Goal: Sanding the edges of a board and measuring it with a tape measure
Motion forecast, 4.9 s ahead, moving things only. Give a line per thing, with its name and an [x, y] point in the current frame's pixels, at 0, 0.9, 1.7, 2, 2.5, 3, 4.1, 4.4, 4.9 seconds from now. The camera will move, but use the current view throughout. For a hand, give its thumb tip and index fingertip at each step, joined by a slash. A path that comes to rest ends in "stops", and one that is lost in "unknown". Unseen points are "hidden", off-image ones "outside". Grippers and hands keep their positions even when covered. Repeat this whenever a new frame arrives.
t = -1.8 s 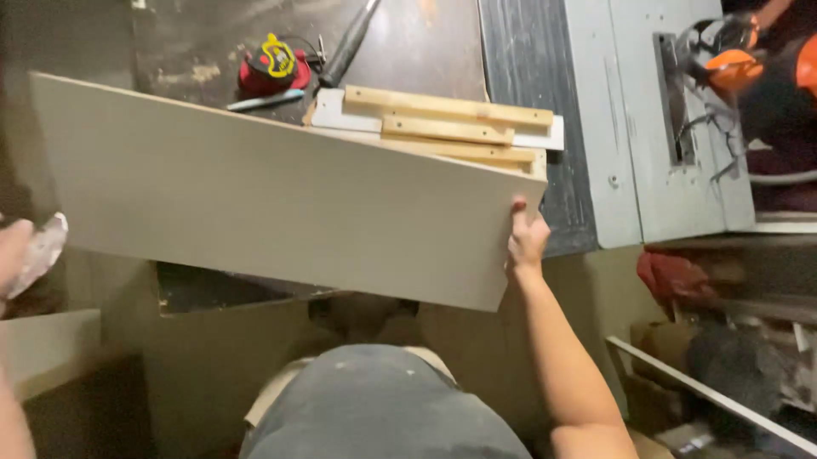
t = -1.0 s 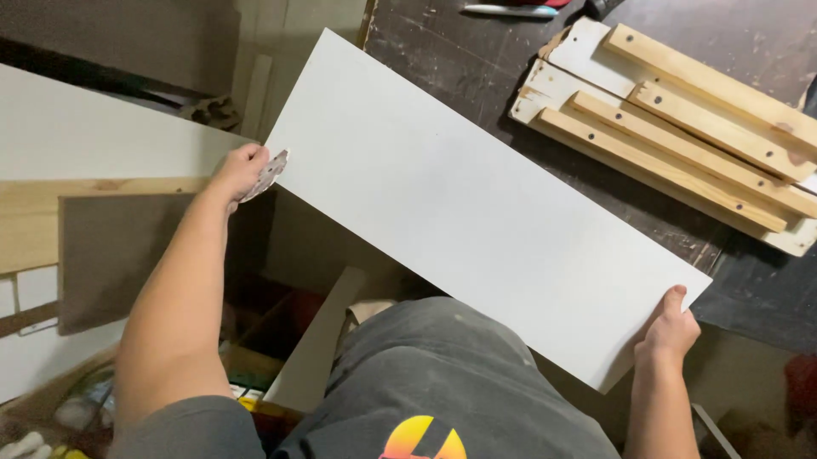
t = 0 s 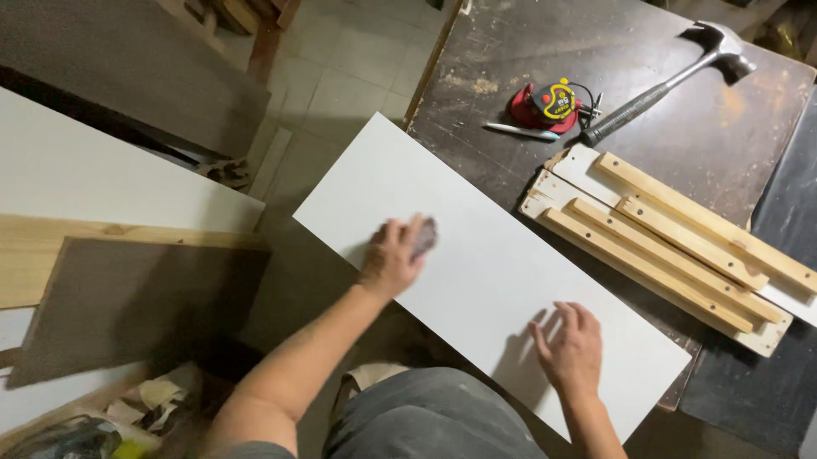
folded sandpaper disc: [423, 236] [368, 131] [338, 244] [498, 364] [723, 442] [683, 416] [641, 448] [695, 359] [687, 331]
left hand: [419, 253]/[418, 214] [358, 146]/[365, 126] [334, 264]/[340, 241] [484, 369]/[495, 367] [578, 429]/[575, 411] [661, 409]/[682, 412] [615, 432]/[645, 445] [668, 356]/[695, 364] [660, 327]/[669, 328]
right hand: [533, 325]/[559, 306] [494, 324]/[524, 267] [523, 327]/[555, 297] [564, 406]/[582, 381] outside [682, 432]/[644, 416] outside/[615, 433] outside/[609, 428] [654, 444]/[609, 422]

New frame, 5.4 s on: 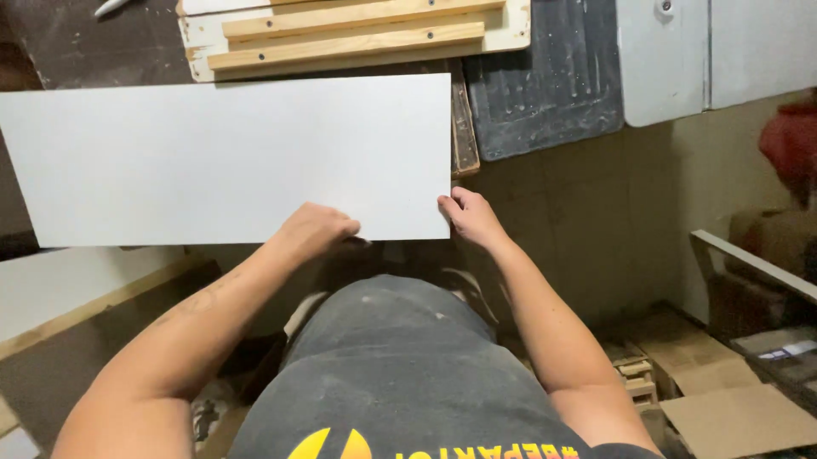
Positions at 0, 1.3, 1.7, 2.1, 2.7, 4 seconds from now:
white rectangular board: [243, 162] [236, 155] [243, 161] [246, 155] [240, 151] [192, 156]
folded sandpaper disc: [359, 240] [415, 242] [359, 240] [316, 241] [286, 238] outside
left hand: [355, 239]/[349, 236] [421, 248]/[411, 232] [352, 240]/[341, 223] [310, 232]/[304, 230] [279, 222]/[274, 225] [5, 230]/outside
right hand: [440, 194]/[447, 205] [437, 199]/[444, 207] [444, 203]/[445, 211] [450, 201]/[448, 203] [457, 202]/[460, 210] [423, 198]/[451, 187]

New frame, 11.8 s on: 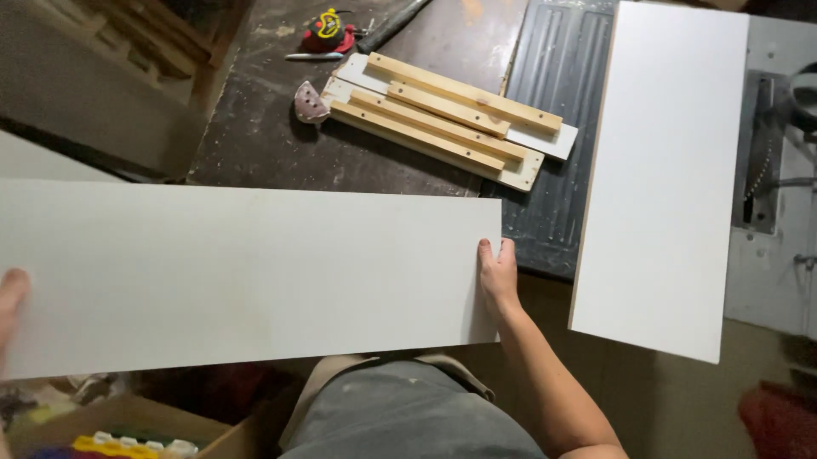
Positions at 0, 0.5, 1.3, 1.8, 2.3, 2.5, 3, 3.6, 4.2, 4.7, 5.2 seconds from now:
white rectangular board: [255, 278] [330, 220] [306, 179] [317, 192] stops
folded sandpaper disc: [309, 103] [309, 103] [309, 103] [314, 103] [297, 91] [297, 91] [290, 93] [247, 88] [126, 245] [231, 180] [278, 176]
left hand: [23, 266]/[23, 281] [191, 168]/[176, 179] [197, 138]/[177, 132] [326, 142]/[327, 105] [301, 118]/[298, 115] [193, 133]/[193, 127] [127, 227]/[127, 225] [169, 221]/[171, 221] [126, 237]/[136, 238] [255, 192]/[229, 186] [232, 201]/[221, 193]
right hand: [481, 238]/[487, 247] [472, 236]/[496, 249] [488, 214]/[508, 225] [527, 259]/[526, 261] [449, 214]/[451, 215] [391, 190]/[393, 187] [324, 128]/[335, 120] [287, 104]/[282, 105] [417, 200]/[407, 220] [363, 103]/[357, 118] [326, 60]/[328, 17]

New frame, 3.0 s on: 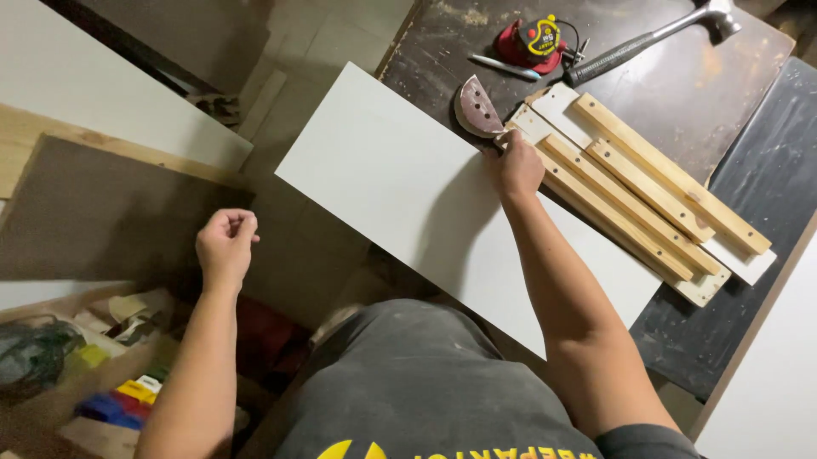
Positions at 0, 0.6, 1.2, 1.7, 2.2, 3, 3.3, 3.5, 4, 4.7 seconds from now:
folded sandpaper disc: [477, 108] [443, 99] [249, 243] [379, 192] [436, 204] stops
yellow and black tape measure: [540, 37] [540, 37] [540, 37] [540, 37] [534, 37] [405, 227] [406, 258] [322, 246] [295, 268] [301, 253]
left hand: [252, 221]/[252, 218] [300, 223]/[301, 223] [246, 230]/[255, 231] [401, 212]/[368, 194] [376, 219]/[360, 202] [418, 251]/[438, 196] [420, 284]/[418, 244] [350, 241]/[338, 249] [313, 236]/[312, 254] [319, 222]/[320, 235]
right hand: [489, 151]/[504, 144] [474, 124]/[468, 124] [628, 311]/[602, 324] [588, 168]/[572, 183] [515, 64]/[541, 11] [410, 236]/[417, 217] [425, 260]/[441, 259] [459, 243]/[479, 243] [476, 248]/[497, 220] [471, 276]/[491, 222]

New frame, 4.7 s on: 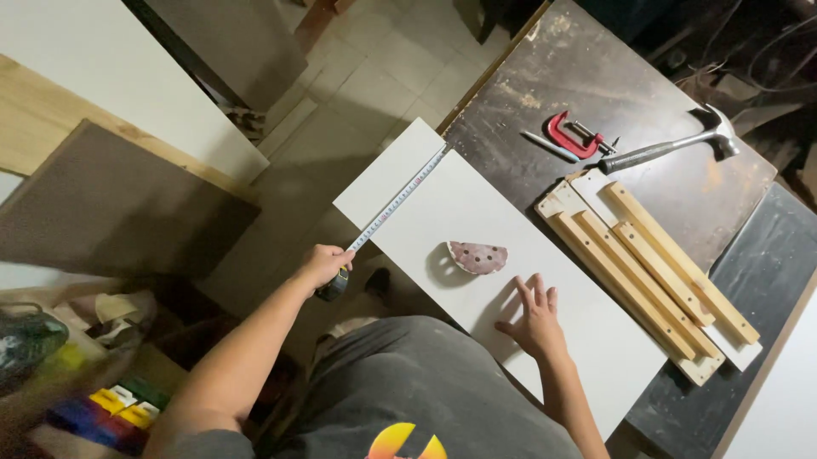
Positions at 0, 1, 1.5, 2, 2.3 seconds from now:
yellow and black tape measure: [332, 282] [491, 374] outside outside outside
left hand: [355, 255]/[352, 267] [492, 359]/[483, 353] [448, 367]/[445, 360] [439, 352]/[437, 345] [432, 342]/[449, 315]
right hand: [495, 329]/[519, 280] [524, 335]/[486, 333] [537, 404]/[512, 415] [542, 397]/[519, 412] [541, 399]/[518, 410]

